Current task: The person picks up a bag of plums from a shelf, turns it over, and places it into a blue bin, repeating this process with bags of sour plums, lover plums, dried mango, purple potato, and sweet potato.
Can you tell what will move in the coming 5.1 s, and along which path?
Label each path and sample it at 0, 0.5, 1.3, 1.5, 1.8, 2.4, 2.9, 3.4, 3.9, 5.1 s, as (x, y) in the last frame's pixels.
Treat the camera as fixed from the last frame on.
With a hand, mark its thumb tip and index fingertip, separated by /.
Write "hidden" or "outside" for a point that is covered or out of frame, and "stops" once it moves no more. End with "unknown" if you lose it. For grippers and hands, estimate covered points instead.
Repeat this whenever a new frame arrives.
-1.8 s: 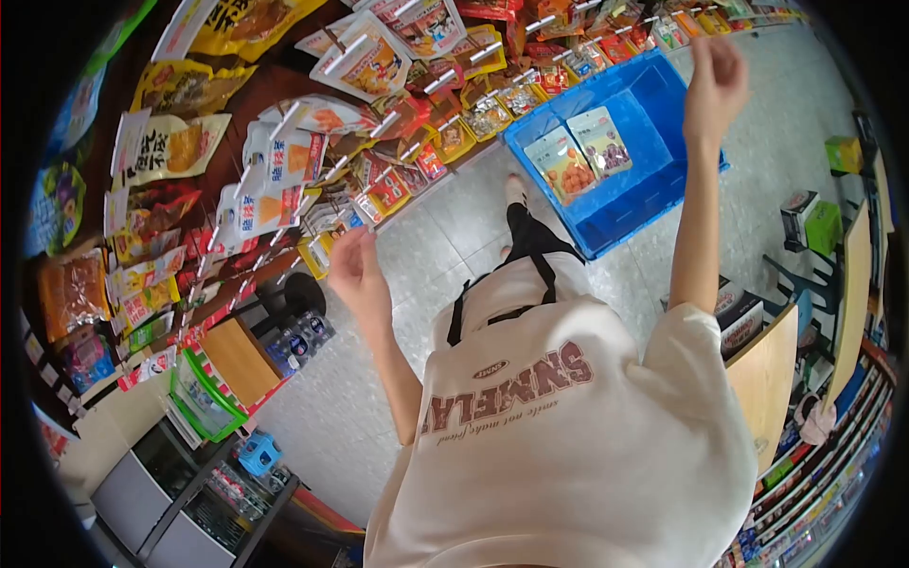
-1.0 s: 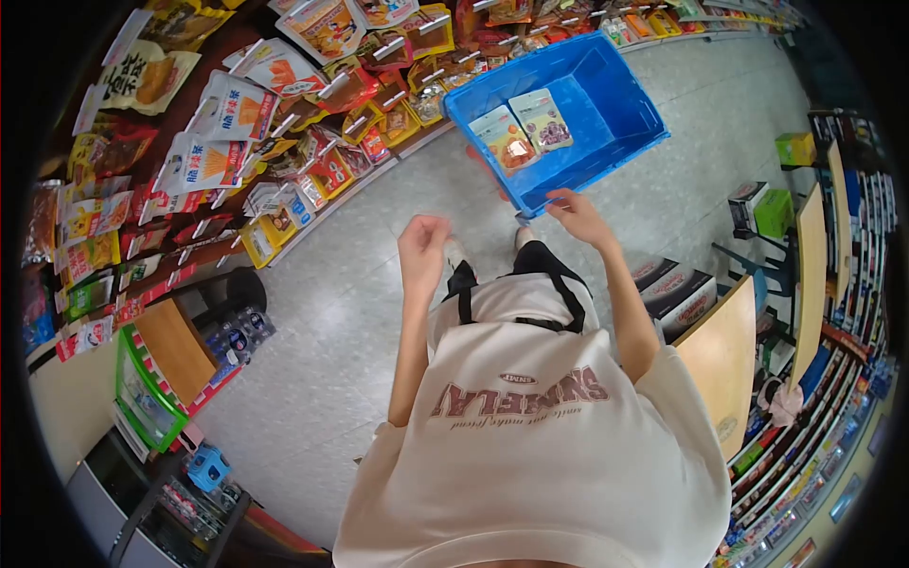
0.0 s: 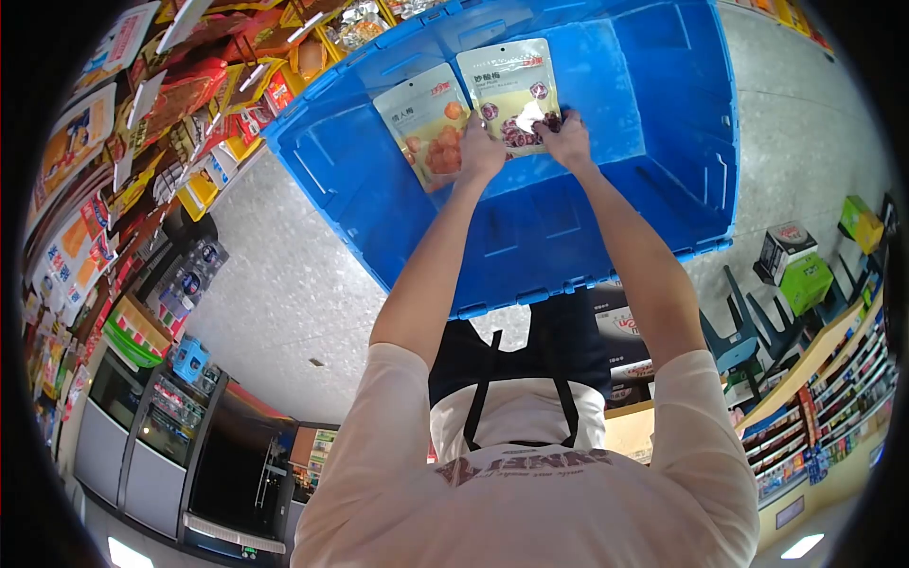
sour plum bag with purple fruit: (511, 97) (526, 109) (293, 471) (223, 483) (155, 501) hidden hidden hidden hidden hidden
left hand: (494, 136)/(478, 112) (501, 151)/(496, 132) (295, 453)/(296, 426) (238, 472)/(228, 451) (191, 495)/(173, 479) unknown
right hand: (534, 124)/(569, 110) (536, 139)/(544, 136) (347, 478)/(351, 454) (283, 489)/(280, 467) (195, 524)/(177, 502) unknown

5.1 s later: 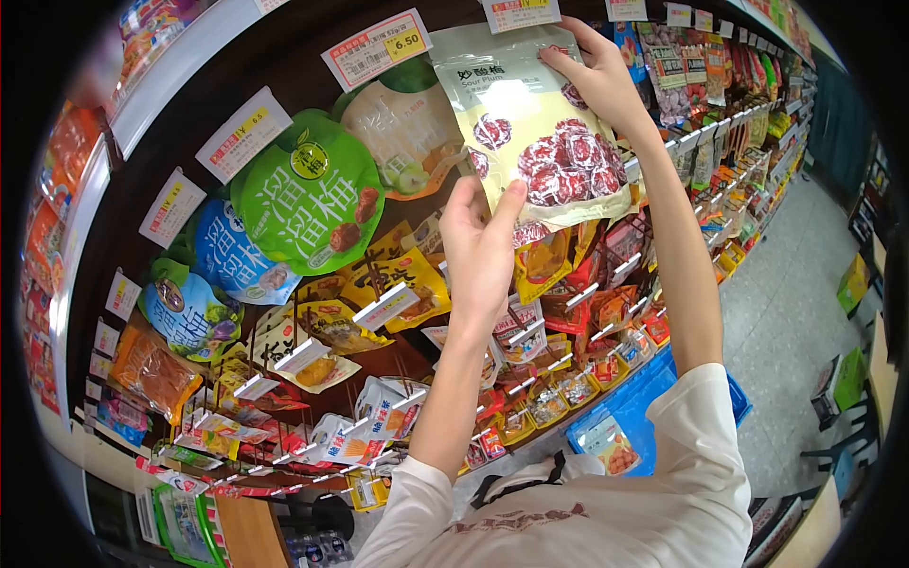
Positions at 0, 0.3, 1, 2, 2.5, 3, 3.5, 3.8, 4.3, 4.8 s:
sour plum bag with purple fruit: (531, 121) (521, 117) (507, 114) (527, 107) (511, 112) (505, 111) (512, 113) stops
left hand: (518, 183)/(513, 179) (506, 175)/(503, 173) (517, 170)/(511, 159) (454, 172)/(441, 165) (440, 177)/(435, 170) (445, 182)/(439, 176) (462, 244)/(451, 231) (467, 388)/(466, 367) outside outside
right hand: (544, 54)/(545, 22) (548, 77)/(558, 32) (555, 128)/(559, 95) (578, 119)/(584, 94) (558, 128)/(558, 105) (544, 129)/(546, 107) (562, 134)/(572, 106) (621, 200)/(625, 169) (606, 531)/(603, 522) (642, 540)/(638, 532)

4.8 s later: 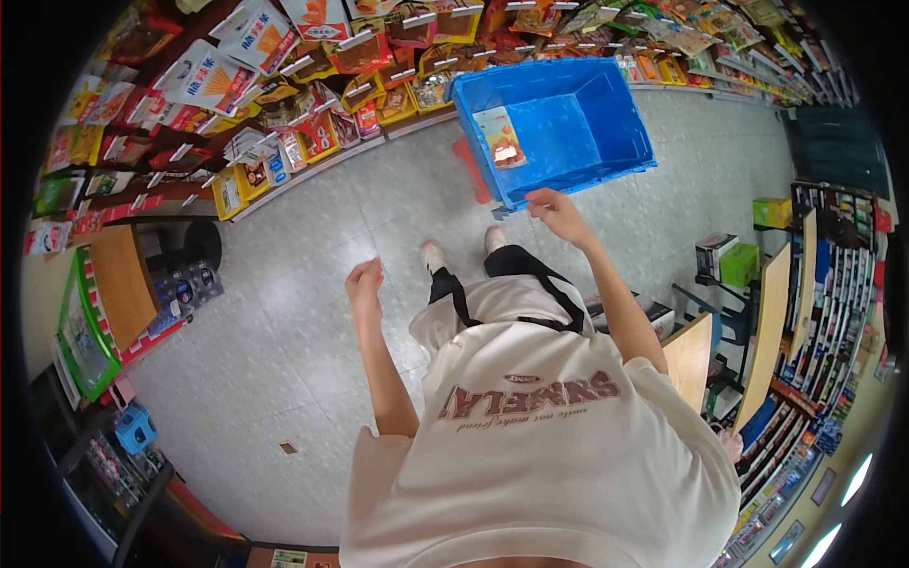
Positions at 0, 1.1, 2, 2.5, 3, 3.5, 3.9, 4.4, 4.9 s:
lover plum bag with orange fruit: (500, 138) (491, 143) (552, 130) (585, 124) (528, 38) outside hidden hidden hidden
left hand: (375, 259)/(377, 261) (507, 218)/(504, 219) (519, 176)/(515, 175) (565, 164)/(554, 146) (508, 107)/(491, 68) outside unknown
right hand: (530, 209)/(526, 200) (505, 152)/(512, 149) (563, 146)/(561, 144) (613, 160)/(597, 150) (580, 79)/(562, 53) unknown

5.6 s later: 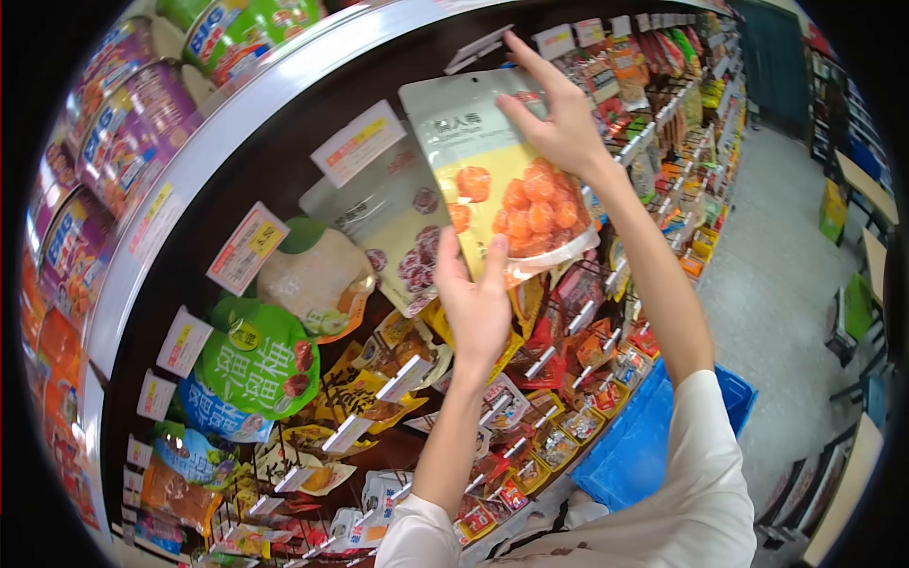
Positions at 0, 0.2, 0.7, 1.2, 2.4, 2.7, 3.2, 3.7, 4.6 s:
lover plum bag with orange fruit: (497, 176) (499, 172) (496, 166) (497, 170) (504, 174) (500, 173) (500, 170) (486, 173) (475, 170)
white hinged price tag: (479, 48) (477, 40) (462, 42) (471, 44) (481, 58) (481, 56) (479, 54) (477, 68) (477, 68)
left hand: (498, 234)/(487, 216) (491, 228)/(473, 208) (497, 219)/(485, 205) (501, 227)/(492, 212) (509, 234)/(500, 223) (506, 231)/(497, 220) (505, 225)/(498, 217) (491, 220)/(480, 212) (481, 219)/(466, 206)
right hand: (505, 99)/(511, 39) (501, 102)/(504, 47) (496, 90)/(498, 35) (497, 91)/(506, 37) (503, 65)/(509, 61) (502, 59)/(500, 66) (499, 57)/(497, 83) (492, 121)/(498, 98) (483, 149)/(495, 108)

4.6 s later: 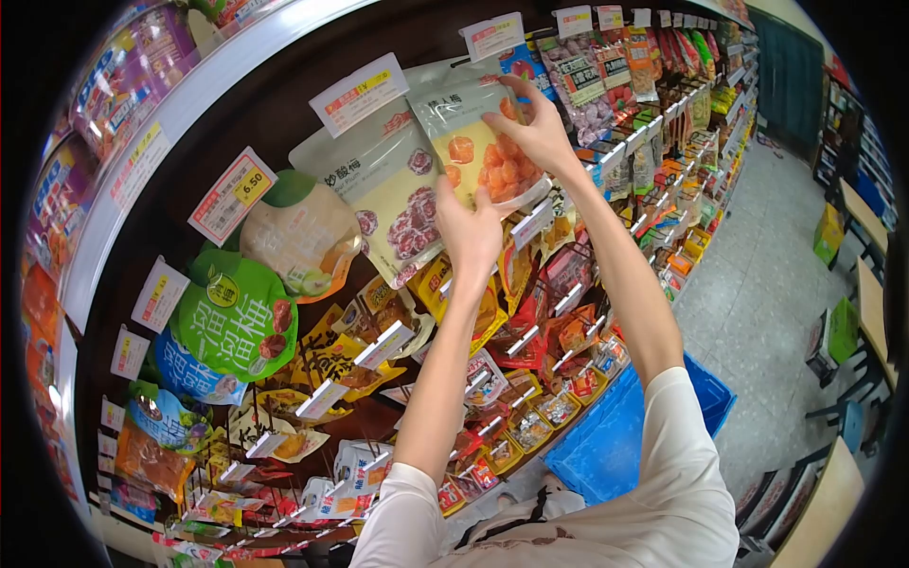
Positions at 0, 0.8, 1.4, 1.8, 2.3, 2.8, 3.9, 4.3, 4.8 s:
lover plum bag with orange fruit: (479, 138) (469, 140) (469, 140) (468, 139) (468, 138) (469, 139) (459, 151) stops
left hand: (479, 188)/(465, 174) (480, 204)/(449, 181) (483, 198)/(451, 175) (484, 201)/(451, 178) (485, 203)/(447, 177) (489, 205)/(449, 179) (461, 315)/(444, 278) (378, 551)/(370, 541) outside/(312, 564)
right hand: (489, 118)/(506, 80) (483, 118)/(497, 80) (484, 118)/(499, 78) (483, 118)/(501, 77) (482, 116)/(499, 76) (482, 118)/(498, 78) (502, 186)/(501, 149) (389, 529)/(376, 506) outside/(313, 563)

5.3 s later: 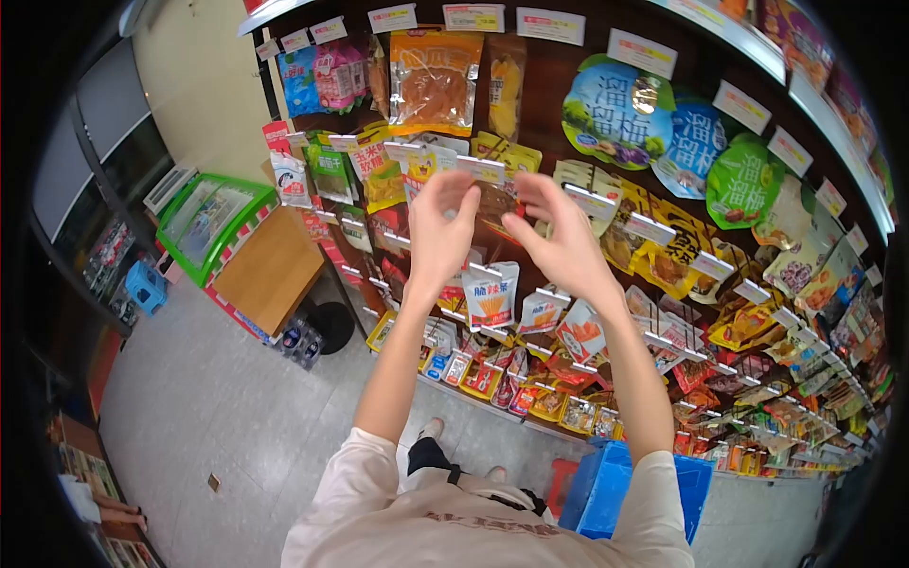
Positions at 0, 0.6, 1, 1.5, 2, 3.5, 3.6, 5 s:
clear dried mango bag: (504, 89) (502, 82) (506, 91) (485, 96) (471, 99) (465, 179) (479, 210) (608, 491)
left hand: (475, 190)/(469, 177) (482, 107)/(472, 94) (482, 100)/(473, 95) (452, 99)/(441, 94) (444, 112)/(451, 103) (437, 207)/(439, 181) (451, 241)/(454, 215) (600, 493)/(605, 482)
right hand: (509, 221)/(522, 180) (503, 102)/(525, 97) (518, 96)/(533, 95) (510, 95)/(509, 95) (502, 100)/(499, 98) (484, 205)/(500, 192) (487, 245)/(508, 227) (611, 496)/(617, 496)

